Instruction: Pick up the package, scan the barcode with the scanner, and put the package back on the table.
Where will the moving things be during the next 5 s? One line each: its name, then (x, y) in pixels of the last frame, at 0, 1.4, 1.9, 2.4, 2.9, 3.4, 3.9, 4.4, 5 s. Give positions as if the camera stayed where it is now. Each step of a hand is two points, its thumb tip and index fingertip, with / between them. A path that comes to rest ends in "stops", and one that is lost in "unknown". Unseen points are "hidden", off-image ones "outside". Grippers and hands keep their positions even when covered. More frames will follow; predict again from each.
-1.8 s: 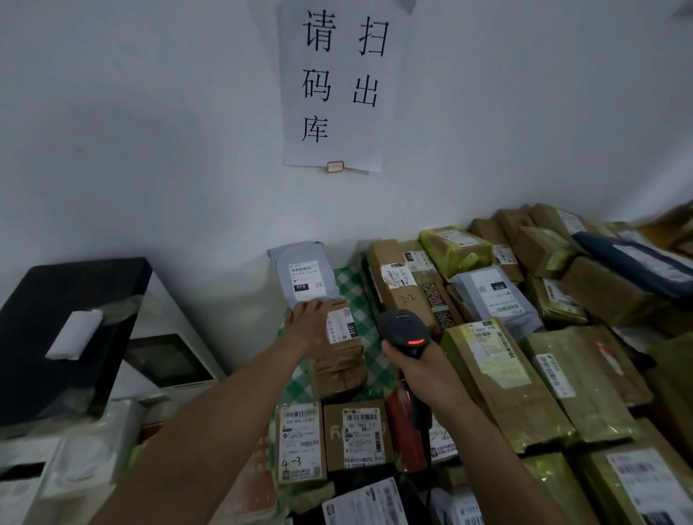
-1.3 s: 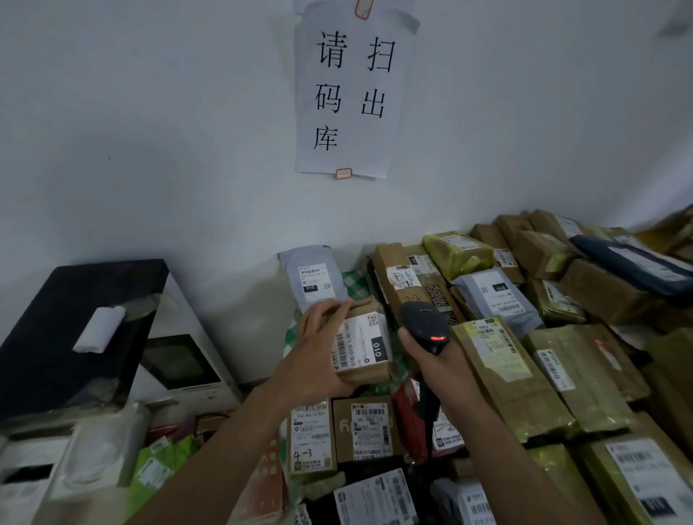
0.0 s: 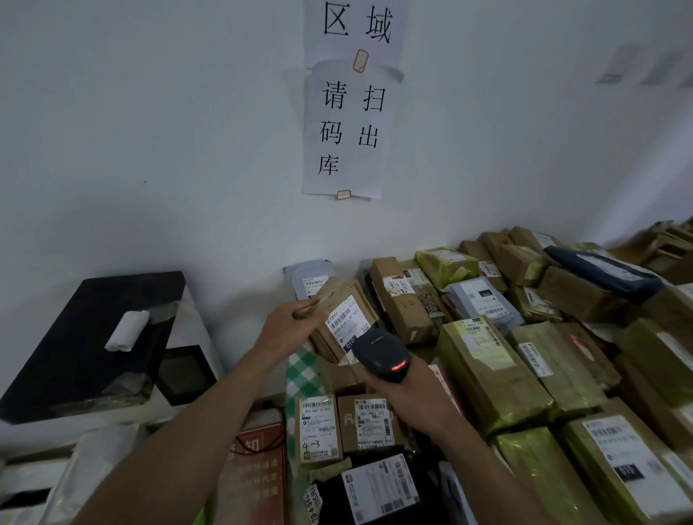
black barcode scanner: (382, 354) (421, 345) (418, 327) (416, 324) (420, 331) (428, 337) (493, 294) (499, 303) (430, 306)
small brown cardboard box: (344, 322) (372, 330) (383, 322) (379, 315) (386, 318) (391, 329) (439, 270) (452, 284) (442, 294)
left hand: (328, 310)/(322, 294) (359, 330)/(357, 335) (377, 350)/(366, 344) (372, 367)/(378, 358) (360, 335)/(370, 349) (375, 341)/(369, 339) (434, 275)/(427, 274) (452, 285)/(434, 283) (361, 323)/(345, 327)
right hand: (364, 374)/(369, 372) (403, 356)/(405, 353) (373, 350)/(403, 331) (380, 329)/(401, 323) (397, 330)/(408, 333) (403, 341)/(409, 339) (469, 287)/(471, 289) (477, 296)/(480, 299) (410, 304)/(413, 305)

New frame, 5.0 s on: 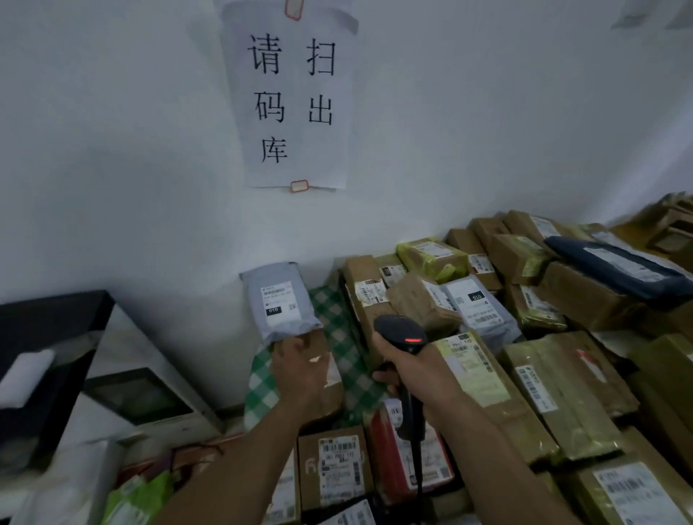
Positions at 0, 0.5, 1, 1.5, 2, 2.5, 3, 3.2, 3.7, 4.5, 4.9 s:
black barcode scanner: (401, 334) (373, 350) (374, 360) (417, 378) (401, 387) (323, 426) (319, 427) (321, 423) (360, 400) (362, 379) (349, 372)
clear-taped brown cardboard box: (314, 373) (311, 367) (313, 376) (340, 388) (299, 359) (258, 344) (256, 346) (260, 342) (288, 379) (318, 390) (320, 400)
left hand: (325, 345)/(307, 348) (349, 379)/(282, 357) (331, 401)/(315, 367) (330, 421)/(284, 360) (252, 359)/(255, 329) (230, 336)/(232, 301) (225, 336)/(233, 300) (232, 329)/(235, 298) (280, 373)/(277, 343) (292, 401)/(297, 388) (265, 339)/(248, 337)
right hand: (374, 335)/(380, 332) (346, 355)/(350, 356) (342, 365)/(351, 365) (358, 396)/(377, 372) (362, 403)/(373, 390) (295, 464)/(309, 447) (293, 468)/(308, 447) (297, 462)/(310, 449) (332, 424)/(342, 414) (340, 396)/(348, 398) (327, 388)/(333, 390)

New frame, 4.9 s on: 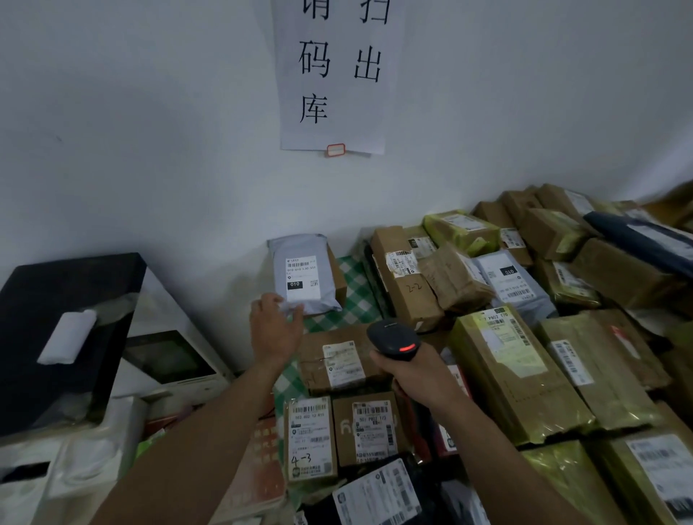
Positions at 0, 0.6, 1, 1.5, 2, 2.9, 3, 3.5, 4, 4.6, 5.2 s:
black barcode scanner: (394, 341) (393, 337) (412, 331) (470, 367) (472, 377) (394, 373) (394, 371) (417, 363) (401, 368) (407, 306) (410, 300)
gray plastic mailer bag: (302, 274) (306, 274) (335, 280) (385, 350) (356, 347) (333, 319) (332, 319) (324, 334) (360, 401) stops
printed brown box with 15H label: (337, 276) (337, 276) (337, 276) (337, 276) (337, 276) (337, 276) (337, 276) (337, 276) (337, 276) (315, 267) (325, 254)
left hand: (301, 306)/(284, 304) (303, 308)/(293, 308) (318, 330)/(315, 322) (350, 370)/(331, 324) (341, 362)/(326, 322) (323, 342)/(306, 309) (324, 342)/(306, 308) (307, 352)/(292, 322) (351, 416)/(350, 402) (358, 285)/(306, 270) (361, 283)/(299, 259)
right hand: (373, 355)/(377, 357) (370, 350)/(377, 353) (382, 336)/(393, 327) (423, 377)/(439, 355) (430, 383)/(441, 375) (359, 388)/(365, 380) (359, 388)/(365, 380) (382, 377)/(386, 379) (374, 378)/(378, 377) (386, 315)/(388, 329) (390, 307)/(391, 313)

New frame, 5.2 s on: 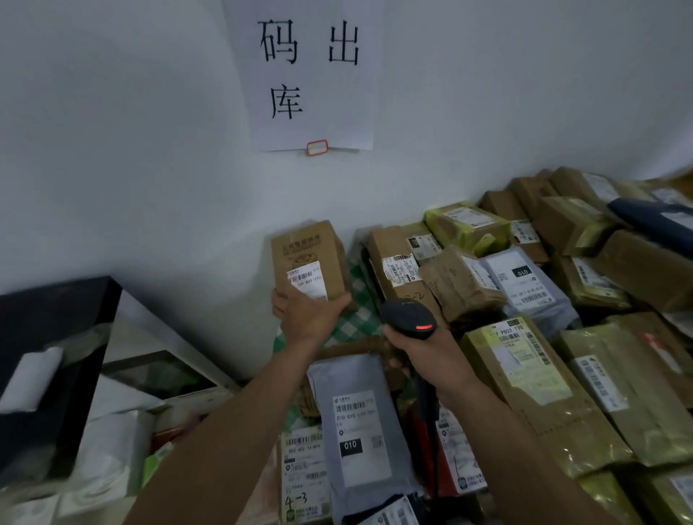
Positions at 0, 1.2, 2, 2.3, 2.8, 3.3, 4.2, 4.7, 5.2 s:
black barcode scanner: (408, 319) (463, 441) (365, 503) (371, 495) (388, 443) (390, 364) (439, 413) outside outside
printed brown box with 15H label: (311, 267) outside (248, 426) (259, 400) (273, 353) (325, 295) (341, 298) stops
left hand: (353, 298)/(284, 273) (300, 493)/(281, 392) (294, 410)/(231, 332) (295, 406)/(239, 330) (293, 383)/(247, 327) (320, 311)/(300, 297) (386, 379)/(389, 375) outside outside
right hand: (385, 329)/(387, 334) (388, 489)/(397, 429) outside/(327, 504) outside/(335, 497) (350, 479)/(354, 449) (367, 379)/(375, 363) (413, 430)/(417, 411) outside outside

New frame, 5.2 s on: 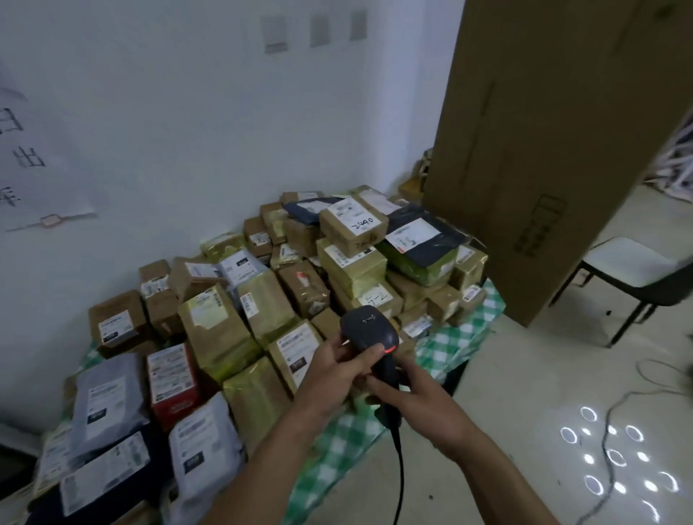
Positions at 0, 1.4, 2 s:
black barcode scanner: (370, 333) (483, 243) (468, 260)
left hand: (381, 350)/(375, 335) (485, 254)/(469, 244) (479, 265)/(459, 255)
right hand: (367, 375)/(370, 359) (497, 259)/(495, 257) (479, 270)/(482, 274)

